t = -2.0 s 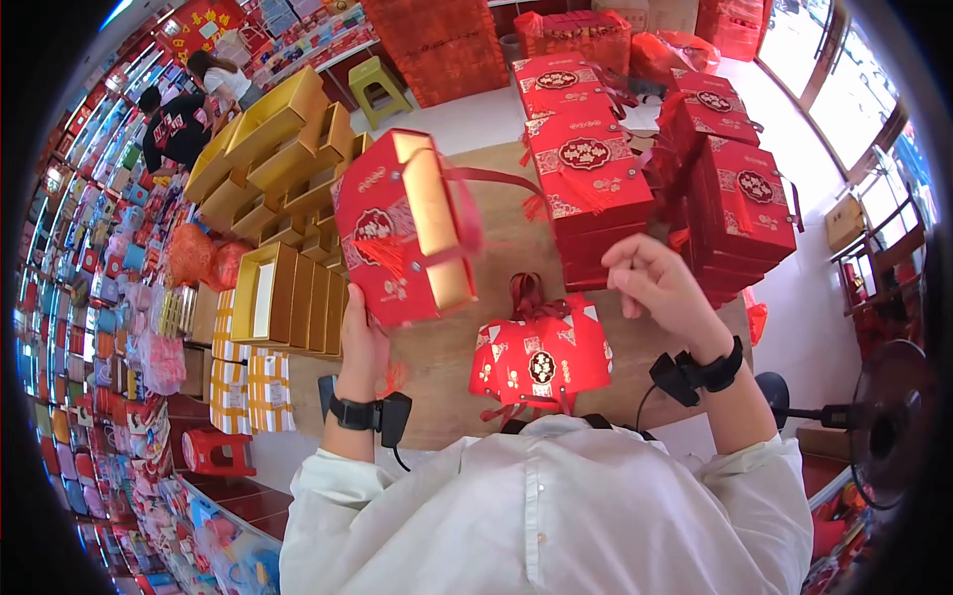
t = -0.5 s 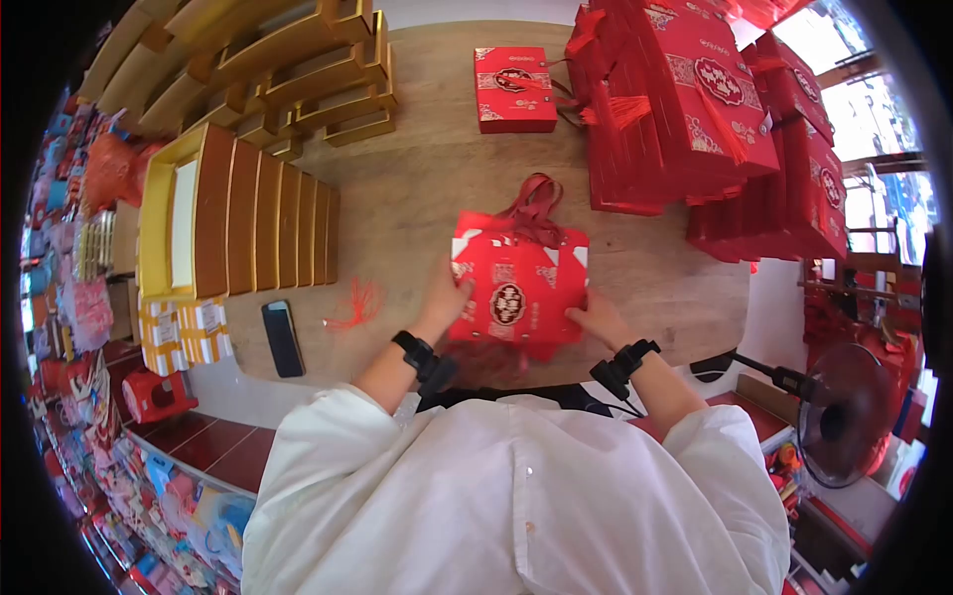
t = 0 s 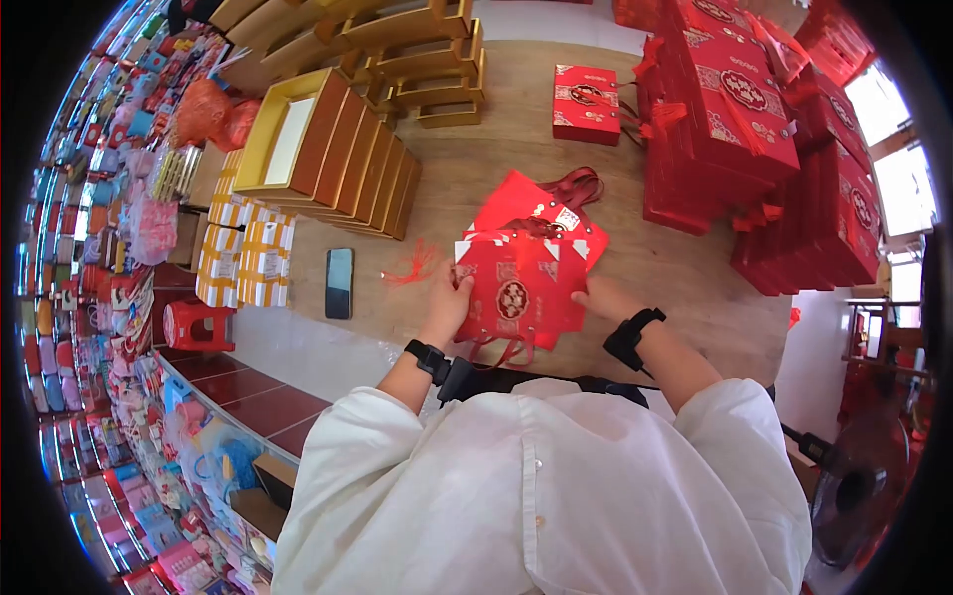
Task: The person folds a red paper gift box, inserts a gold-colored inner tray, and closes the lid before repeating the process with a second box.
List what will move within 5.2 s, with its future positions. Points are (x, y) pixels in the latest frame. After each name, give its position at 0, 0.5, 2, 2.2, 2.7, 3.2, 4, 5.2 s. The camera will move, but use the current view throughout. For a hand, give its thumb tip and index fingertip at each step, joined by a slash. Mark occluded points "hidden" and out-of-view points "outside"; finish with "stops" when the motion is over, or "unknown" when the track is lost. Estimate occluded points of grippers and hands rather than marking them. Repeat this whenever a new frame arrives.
red gift box with ribbon handles: (518, 293) (493, 280) (442, 246) (476, 252) (509, 258) (512, 272) (521, 271) (526, 278)
left hand: (469, 277)/(463, 260) (443, 258)/(453, 250) (426, 235)/(409, 209) (425, 217)/(413, 196) (469, 261)/(453, 214) (466, 277)/(457, 238) (480, 273)/(474, 240) (487, 274)/(495, 246)
right hand: (582, 304)/(589, 287) (536, 254)/(546, 228) (495, 224)/(524, 151) (537, 268)/(541, 218) (550, 284)/(575, 232) (557, 293)/(579, 248) (566, 287)/(572, 260) (561, 287)/(568, 252)

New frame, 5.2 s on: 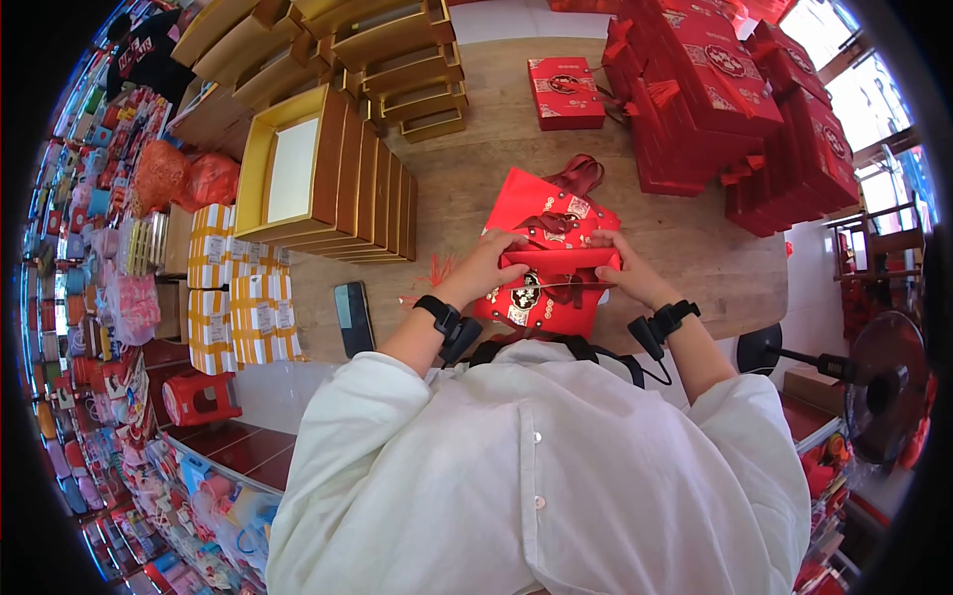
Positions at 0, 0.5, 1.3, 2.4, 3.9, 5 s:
red gift box with ribbon handles: (560, 269) (555, 261) (561, 263) (559, 265) (352, 157) (602, 184)
gold inner tray: (290, 168) (290, 168) (290, 168) (290, 168) (644, 179) (699, 164)
left hand: (526, 273)/(526, 244) (522, 266)/(514, 234) (530, 269)/(518, 243) (532, 295)/(524, 245) (275, 296)/(337, 257) (539, 267)/(557, 239)
right hand: (597, 270)/(594, 236) (600, 256)/(601, 233) (593, 261)/(605, 235) (611, 251)/(604, 239) (761, 287)/(781, 272) (779, 215)/(786, 177)

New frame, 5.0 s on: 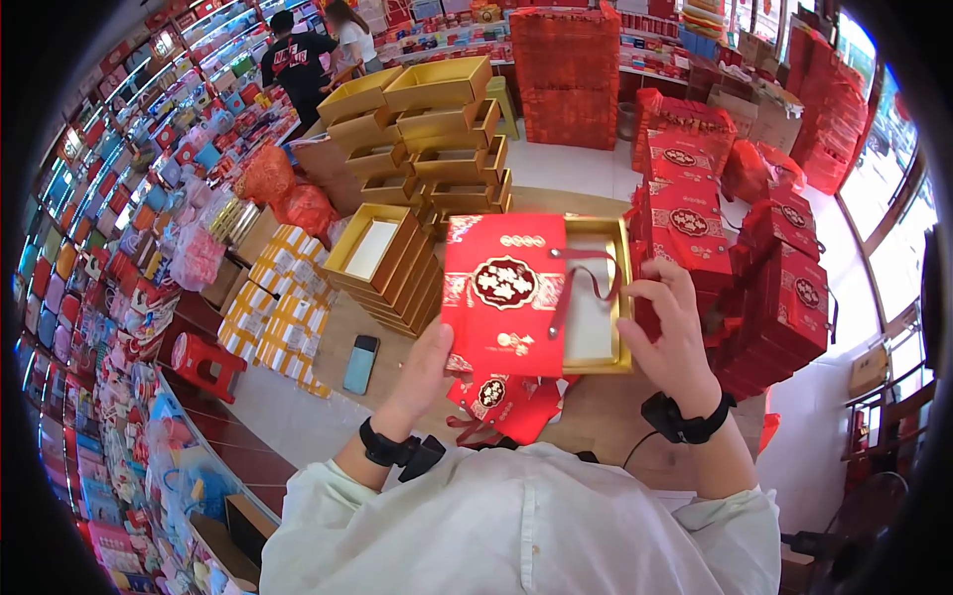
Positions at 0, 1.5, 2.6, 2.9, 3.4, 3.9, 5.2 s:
red gift box with ribbon handles: (505, 293) (474, 292) (490, 325) (483, 271) (539, 290) (553, 247) (570, 227)
left hand: (443, 323)/(473, 321) (425, 335)/(425, 302) unknown
right hand: (623, 325)/(633, 295) (549, 321)/(550, 328) (585, 330)/(579, 316) (609, 292)/(606, 288) (561, 335)/(562, 327) (576, 286)/(585, 285) (594, 252)/(596, 260)

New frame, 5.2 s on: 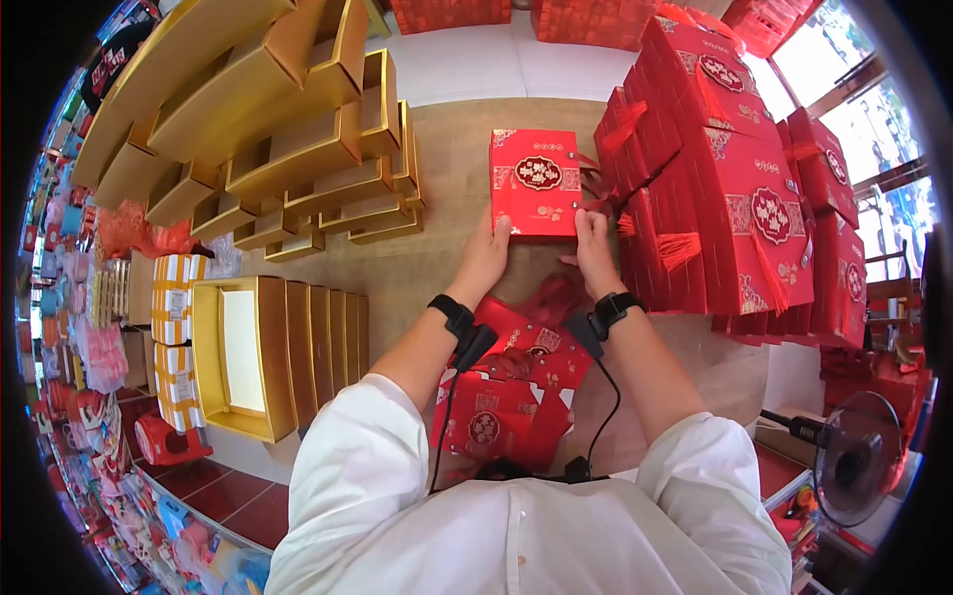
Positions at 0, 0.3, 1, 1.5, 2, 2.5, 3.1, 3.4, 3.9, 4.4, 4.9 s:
red gift box with ribbon handles: (503, 422) (503, 422) (503, 422) (503, 415) (527, 411) (570, 421) (569, 444) (560, 419) (568, 426) (558, 419) (559, 417)
left hand: (505, 216)/(500, 203) (518, 225)/(506, 201) (515, 233)/(493, 213) (457, 434)/(447, 421) (488, 450)/(487, 431) (537, 504)/(533, 475) (472, 500)/(476, 460) (517, 472)/(467, 436) (528, 469)/(506, 436) (521, 463)/(515, 436) (518, 460)/(512, 445)
right hand: (578, 211)/(578, 217) (573, 217)/(583, 208) (580, 218)/(592, 205) (569, 415)/(567, 406) (585, 409)/(589, 384) (652, 402)/(634, 372) (635, 461)/(628, 441) (621, 443)/(615, 420) (612, 433)/(622, 401) (598, 422)/(607, 402) (601, 417)/(611, 395)

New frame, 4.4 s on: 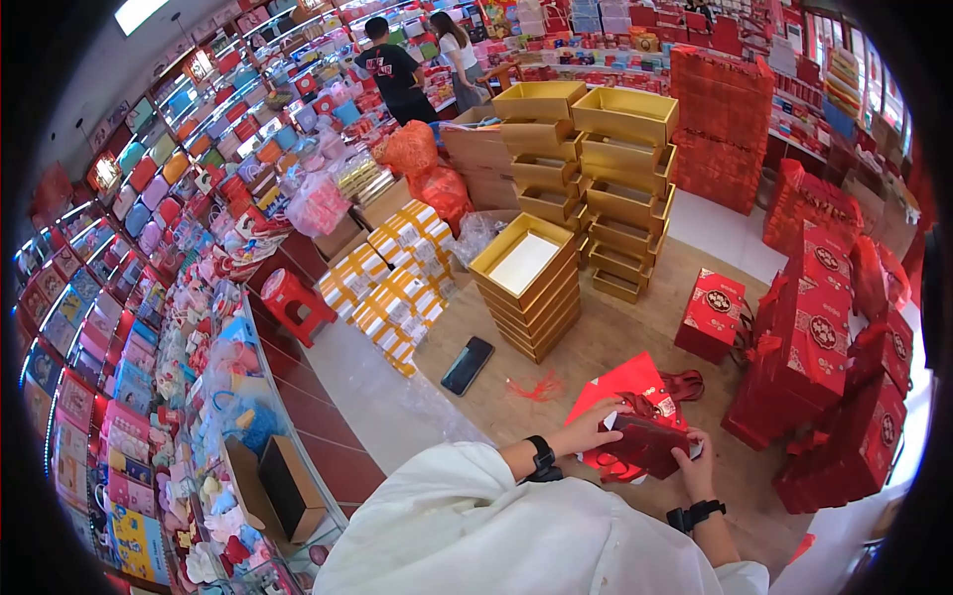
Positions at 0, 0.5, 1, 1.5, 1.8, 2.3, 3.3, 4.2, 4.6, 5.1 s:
left hand: (617, 437)/(630, 409) (618, 431)/(624, 414) (634, 422)/(624, 424) (616, 408)/(630, 403) (612, 404)/(625, 401) (630, 420)/(635, 412) (619, 441)/(623, 415) (618, 437)/(620, 416) (623, 441)/(623, 418) (615, 440)/(618, 420)

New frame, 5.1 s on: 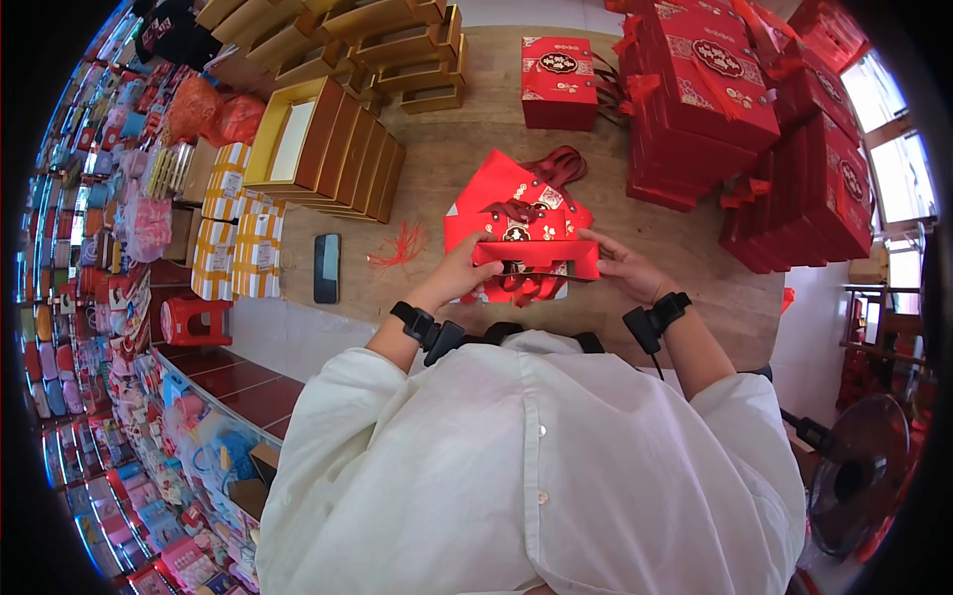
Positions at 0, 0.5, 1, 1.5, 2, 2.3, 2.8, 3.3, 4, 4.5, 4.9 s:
red gift box with ribbon handles: (536, 259) (537, 253) (539, 252) (544, 251) (543, 251) (543, 253) (544, 255) (541, 257) (509, 257) (263, 279) (213, 241)
gold inner tray: (290, 137) (290, 137) (290, 137) (290, 137) (290, 137) (290, 137) (290, 137) (290, 137) (290, 137) (291, 139) (315, 88)
left hand: (500, 268)/(494, 242) (499, 261)/(496, 234) (498, 259)/(499, 250) (517, 254)/(495, 231) (512, 256)/(495, 233) (512, 258)/(495, 234) (506, 256)/(490, 234) (503, 262)/(496, 234) (469, 293)/(456, 236) (234, 324)/(243, 289) (194, 286)/(213, 269)
right hand: (599, 267)/(581, 232) (578, 265)/(581, 258) (581, 256)/(585, 265) (577, 254)/(586, 229) (582, 256)/(584, 231) (583, 259)/(584, 233) (576, 267)/(590, 227) (576, 281)/(587, 231) (556, 276)/(564, 214) (269, 208)/(277, 181) (277, 241)/(282, 225)

